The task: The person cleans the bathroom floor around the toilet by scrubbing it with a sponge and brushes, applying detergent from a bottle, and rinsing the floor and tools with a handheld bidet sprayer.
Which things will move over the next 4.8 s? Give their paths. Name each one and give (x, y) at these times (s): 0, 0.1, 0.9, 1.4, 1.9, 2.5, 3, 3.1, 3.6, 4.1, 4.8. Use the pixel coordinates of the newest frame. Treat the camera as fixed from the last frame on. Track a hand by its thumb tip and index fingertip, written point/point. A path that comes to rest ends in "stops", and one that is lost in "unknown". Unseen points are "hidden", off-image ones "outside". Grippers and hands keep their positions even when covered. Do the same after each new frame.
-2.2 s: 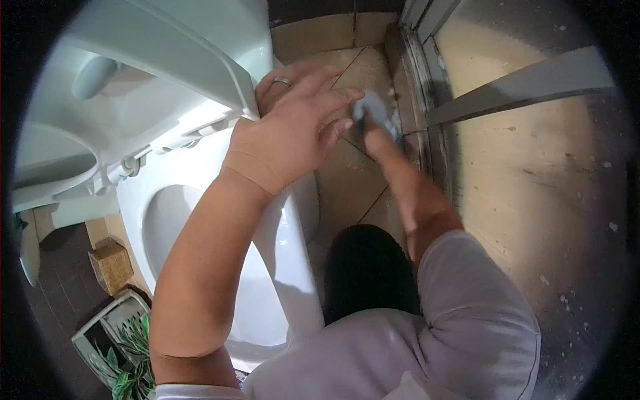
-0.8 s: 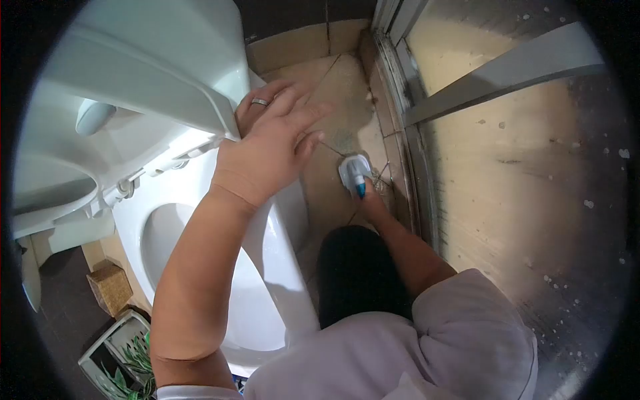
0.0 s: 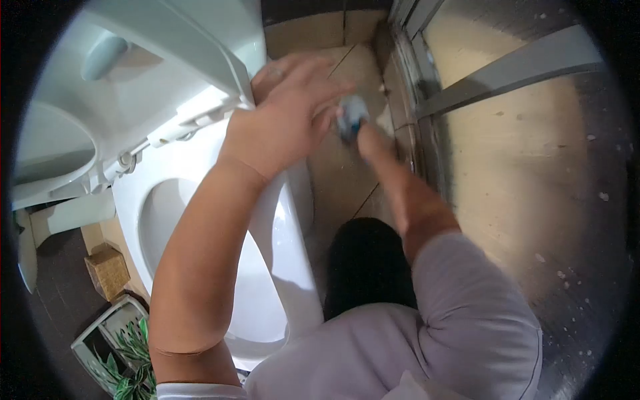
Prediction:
white and blue scrub brush: (351, 118) (349, 174) (357, 111) (354, 105) (336, 90) (375, 107) (372, 101) (380, 143) (384, 149) (383, 143) (375, 107)
right hand: (361, 132)/(360, 130) (364, 163)/(361, 160) (361, 122)/(368, 98) (356, 112)/(356, 97) (343, 115)/(342, 98) (378, 115)/(380, 102) (367, 121)/(377, 108) (382, 158)/(387, 132) (392, 159)/(393, 133) (390, 154)/(390, 128) (381, 115)/(382, 96)

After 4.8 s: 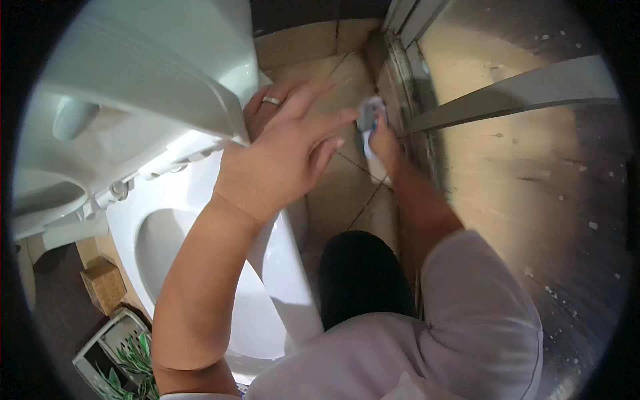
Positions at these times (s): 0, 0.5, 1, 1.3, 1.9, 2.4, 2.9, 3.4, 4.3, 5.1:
white and blue scrub brush: (369, 120) (361, 94) (361, 113) (307, 121) (342, 66) (346, 65) hidden hidden hidden (330, 192)
yellow and green sponge: hidden hidden hidden hidden hidden hidden hidden outside (210, 373) (434, 115)
right hand: (376, 128)/(377, 108) (359, 102)/(360, 84) (359, 119)/(366, 107) (307, 143)/(311, 128) (337, 68)/(342, 49) (346, 63)/(353, 46) (307, 156)/(315, 130) (258, 207)/(270, 148) (269, 200)/(267, 137) (416, 156)/(461, 116)

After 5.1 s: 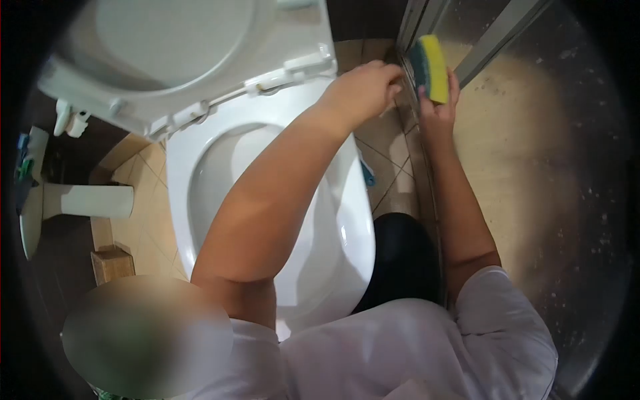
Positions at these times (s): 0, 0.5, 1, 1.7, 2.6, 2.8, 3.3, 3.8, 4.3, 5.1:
yellow and green sponge: (430, 69) (386, 112) (362, 92) (331, 68) (376, 63) (379, 72) (374, 63) (375, 66) (390, 112) (392, 52)
left hand: (400, 82)/(402, 69) (365, 50)/(367, 33) (360, 51)/(362, 31) (366, 71)/(364, 53) (371, 73)/(367, 63) (372, 73)/(368, 65) (371, 68)/(369, 63) (374, 69)/(372, 65) (370, 70)/(371, 64) (366, 71)/(368, 65)
right hand: (424, 89)/(442, 63) (384, 127)/(385, 111) (333, 135)/(330, 127) (330, 88)/(330, 77) (369, 81)/(370, 75) (368, 92)/(374, 82) (371, 75)/(372, 63) (369, 82)/(376, 71) (380, 128)/(384, 117) (386, 71)/(389, 65)

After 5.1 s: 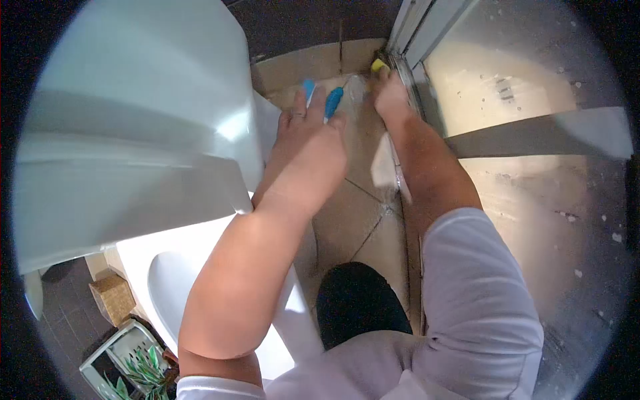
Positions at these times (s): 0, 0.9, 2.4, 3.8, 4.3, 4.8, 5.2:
white and blue scrub brush: (320, 98) hidden (374, 132) hidden (369, 113) stops
yellow and green sponge: (380, 67) (392, 141) (352, 163) (326, 56) (323, 61) (297, 72) (292, 80)
left hand: (330, 130)/(336, 111) (331, 128)/(342, 102) (322, 144)/(324, 129) (326, 148)/(313, 137) (328, 152)/(324, 130) unknown
right hand: (373, 85)/(378, 75) (391, 144)/(394, 136) (373, 123)/(378, 118) (323, 50)/(319, 52) (327, 75)/(333, 66) (312, 83)/(309, 77) (308, 92)/(307, 87)

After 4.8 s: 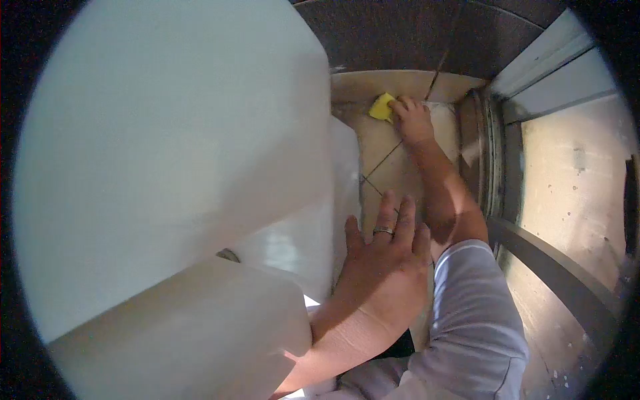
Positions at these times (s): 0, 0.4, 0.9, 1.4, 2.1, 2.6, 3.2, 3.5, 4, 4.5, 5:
white and blue scrub brush: (459, 201) (459, 201) (459, 201) (459, 201) (445, 215) (379, 132) (409, 187) (463, 178) (449, 286) (419, 318) (377, 343)
yellow and green sponge: (383, 108) (376, 112) (354, 111) (366, 123) (386, 253) stops
right hand: (393, 111)/(390, 101) (386, 117)/(385, 111) (362, 122)/(355, 110) (368, 127)/(370, 125) (430, 223)/(445, 200) (389, 132)/(382, 113) (415, 181)/(412, 166) (454, 176)/(456, 154) (441, 269)/(453, 246) (426, 305)/(432, 286) (401, 300)/(403, 280)

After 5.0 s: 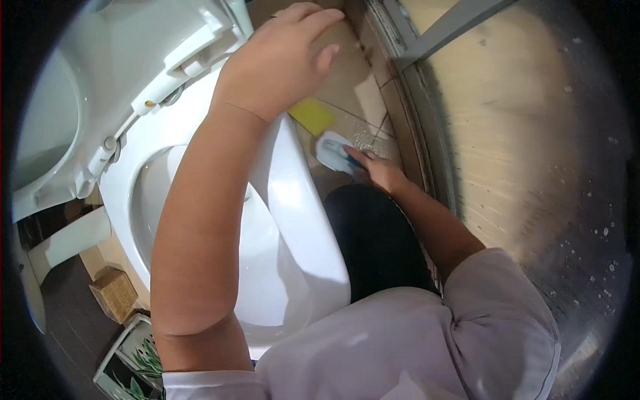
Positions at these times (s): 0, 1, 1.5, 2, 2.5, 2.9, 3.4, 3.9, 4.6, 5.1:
white and blue scrub brush: (340, 154) (363, 183) (363, 183) (338, 167) (321, 148) (313, 129) (343, 66) (356, 70) (361, 117) (374, 99)
yellow and green sponge: (312, 115) (317, 105) (339, 45) (340, 38) (343, 32) (346, 32) (346, 31) (344, 31) (346, 27) (347, 24)
left hand: (339, 40)/(344, 14) (324, 40)/(340, 11) (329, 45)/(325, 22) (336, 39)/(330, 18) (341, 31)/(333, 13) (343, 33)/(333, 9) (342, 35)/(331, 12) (326, 33)/(321, 12) unknown
right hand: (359, 165)/(349, 139) (323, 104)/(324, 96) (370, 141)/(368, 114) (351, 176)/(342, 157) (319, 145)/(322, 134) (313, 146)/(315, 123) (337, 85)/(329, 68) (368, 80)/(363, 63) (371, 130)/(362, 110) (384, 115)/(376, 92)

